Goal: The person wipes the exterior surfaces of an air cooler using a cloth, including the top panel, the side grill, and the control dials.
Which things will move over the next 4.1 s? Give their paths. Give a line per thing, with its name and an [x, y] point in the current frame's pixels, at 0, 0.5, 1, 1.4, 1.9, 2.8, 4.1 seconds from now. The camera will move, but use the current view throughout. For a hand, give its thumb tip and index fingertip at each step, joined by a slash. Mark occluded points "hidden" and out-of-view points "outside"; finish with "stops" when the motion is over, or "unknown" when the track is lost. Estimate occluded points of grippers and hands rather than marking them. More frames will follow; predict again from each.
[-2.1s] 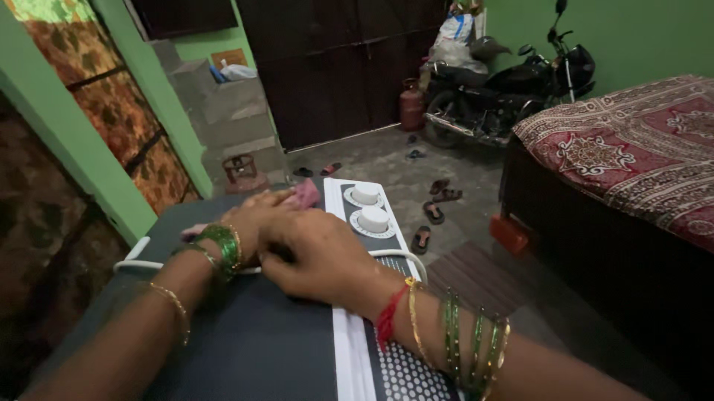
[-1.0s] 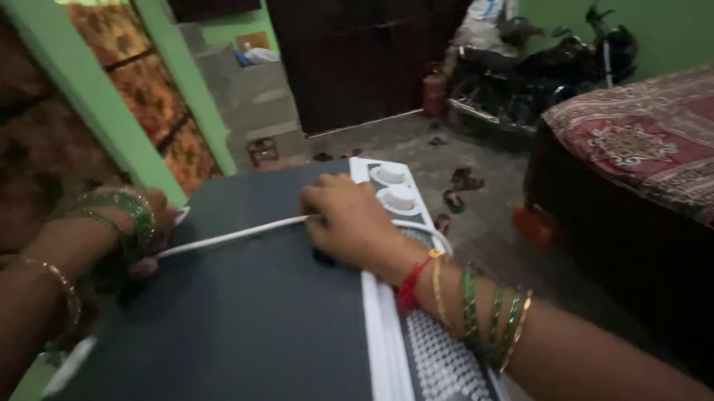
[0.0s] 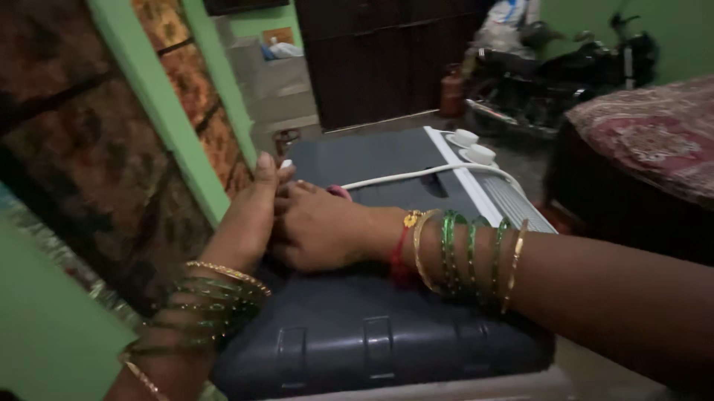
pink cleaning cloth: [332, 196] [335, 286] [464, 301] [543, 325] [601, 327] [431, 223] [479, 237]
left hand: [256, 154]/[286, 162] [371, 223]/[382, 209] [422, 204]/[422, 216] [434, 239]/[419, 205] [429, 237]/[409, 205] [388, 259]/[399, 232] [393, 204]/[370, 192]
right hand: [276, 258]/[263, 236] outside/[250, 379] [460, 398]/[417, 374] [536, 290]/[509, 251] [592, 374]/[584, 307] [433, 202]/[429, 185] [463, 216]/[451, 196]

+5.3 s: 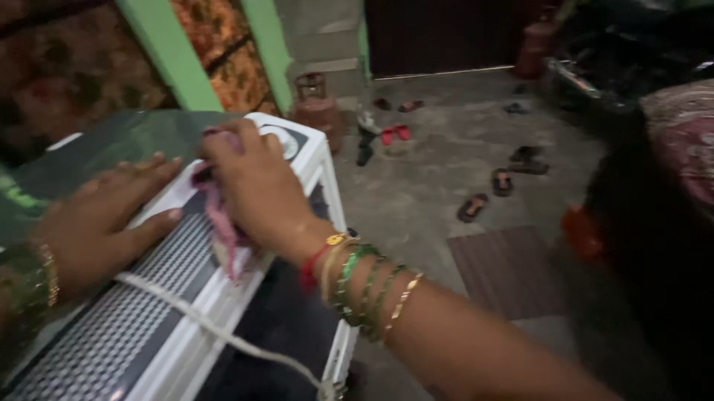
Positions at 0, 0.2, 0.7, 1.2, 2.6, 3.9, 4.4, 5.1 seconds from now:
pink cleaning cloth: [223, 212] [208, 202] [214, 224] [180, 205] [171, 179] [201, 183] [202, 187] [126, 248]
left hand: [168, 217]/[161, 168] [161, 212]/[168, 165] [158, 228]/[165, 184] [179, 220]/[174, 170] [173, 211]/[142, 132] [174, 242]/[129, 201] [102, 261]/[101, 215] [96, 237]/[91, 208]
right hand: [220, 182]/[203, 149] [216, 188]/[200, 148] [195, 174]/[188, 152] [173, 166]/[182, 155] [184, 167]/[169, 148] [209, 184]/[191, 165] [199, 179]/[176, 172] [141, 248]/[110, 226]

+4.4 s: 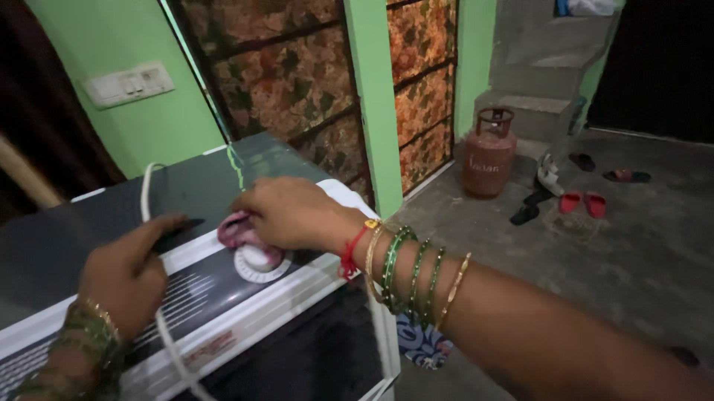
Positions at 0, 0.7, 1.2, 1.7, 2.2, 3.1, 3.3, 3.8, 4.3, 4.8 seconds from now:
pink cleaning cloth: [243, 234] [131, 279] [129, 336] [81, 366] [84, 377] [129, 356] [97, 396] [147, 349] [220, 350] [168, 385]
left hand: [153, 264]/[178, 223] [150, 247]/[165, 220] [157, 244]/[156, 218] [158, 247]/[158, 230] [157, 239]/[162, 226] [153, 245]/[158, 223] [149, 248]/[157, 222] [150, 248]/[149, 222] stops
right hand: [241, 228]/[231, 213] [141, 284]/[129, 256] [146, 355]/[130, 318] outside/[47, 383] [97, 367]/[79, 336] [135, 285]/[133, 255] [115, 375]/[110, 338] [165, 282]/[154, 253] [228, 313]/[225, 281] [185, 363]/[161, 338]

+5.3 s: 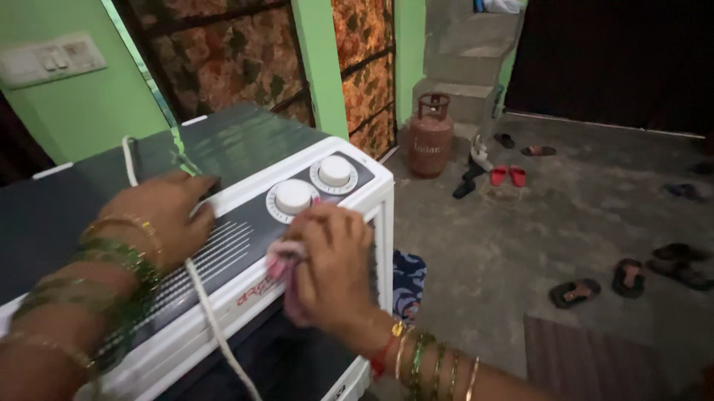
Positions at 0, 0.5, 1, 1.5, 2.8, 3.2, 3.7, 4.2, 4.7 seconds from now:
pink cleaning cloth: [290, 273] [364, 215] [358, 201] [298, 159] [291, 177] [273, 181] [281, 203] [279, 234] [283, 176]
left hand: [208, 208]/[208, 182] [243, 185]/[224, 166] [245, 186]/[221, 176] [249, 175]/[218, 157] [233, 168]/[198, 153] [216, 192]/[221, 173] unknown
right hand: [305, 260]/[295, 231] [369, 182]/[362, 168] [351, 162]/[330, 143] [296, 147]/[277, 130] [289, 168]/[268, 153] [270, 155]/[257, 145] [275, 182]/[255, 172] [255, 187]/[236, 180] [262, 148]/[266, 139]

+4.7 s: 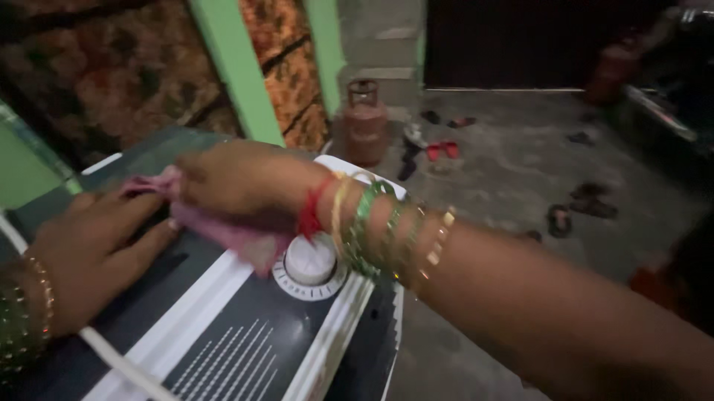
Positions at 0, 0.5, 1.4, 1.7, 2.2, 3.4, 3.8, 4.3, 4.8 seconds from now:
pink cleaning cloth: [214, 223] [107, 246] [39, 287] outside [49, 264] [92, 220] outside [29, 132] [54, 187]
white power cord with plug: [100, 348] [100, 348] [100, 348] [100, 348] [100, 348] [118, 333] [68, 220] [175, 379] [83, 265]
left hand: [150, 251]/[156, 224] [125, 219]/[144, 175] [152, 198]/[165, 165] [180, 193]/[203, 170] [39, 293]/[98, 232] [89, 255]/[108, 193] [47, 199]/[73, 157] [31, 169]/[64, 115] [57, 231]/[100, 163]
right hand: [174, 194]/[177, 180] [113, 242]/[95, 163] [65, 303]/[68, 248] outside [69, 285]/[63, 241] [63, 256]/[52, 226] [141, 259]/[159, 247] [36, 177]/[57, 159] [66, 217]/[87, 188]

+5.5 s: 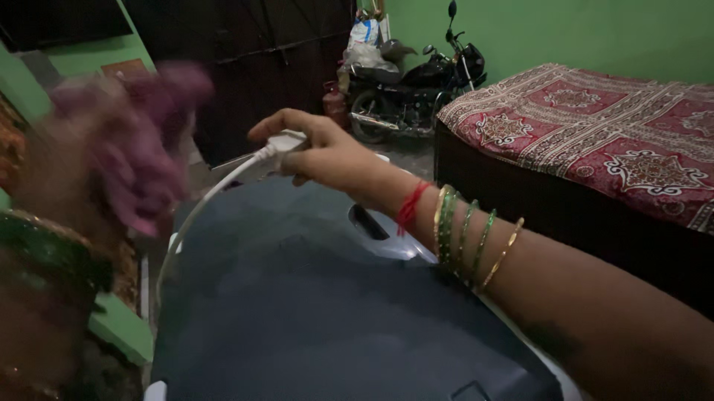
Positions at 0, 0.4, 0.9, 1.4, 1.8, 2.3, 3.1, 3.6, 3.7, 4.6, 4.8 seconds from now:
pink cleaning cloth: [143, 143] [240, 192] [271, 150] [298, 135] [277, 143] [302, 139] [295, 135] [292, 150] [292, 145] [288, 162] [299, 145]
white power cord with plug: [251, 162] [257, 181] [264, 203] [287, 176] [269, 190] [283, 173] [264, 167] [267, 171] [274, 178] [265, 188] [286, 177]
left hand: [194, 156]/[196, 141] [241, 147]/[250, 144] [202, 147]/[258, 151] [280, 186]/[273, 155] [276, 192]/[269, 165] [282, 187]/[280, 170] [278, 185]/[288, 182] [285, 189]/[294, 191] [289, 191]/[298, 191] [287, 195]/[297, 181] [297, 193]/[306, 175]
right hand: [276, 168]/[257, 144] [261, 202]/[249, 140] [263, 170]/[254, 127] [286, 163]/[273, 136] [269, 178]/[266, 135] [307, 163]/[297, 129] [280, 148]/[273, 131] [293, 161]/[277, 149] [295, 154]/[287, 149] [299, 164]/[275, 139] [304, 149]/[284, 133]

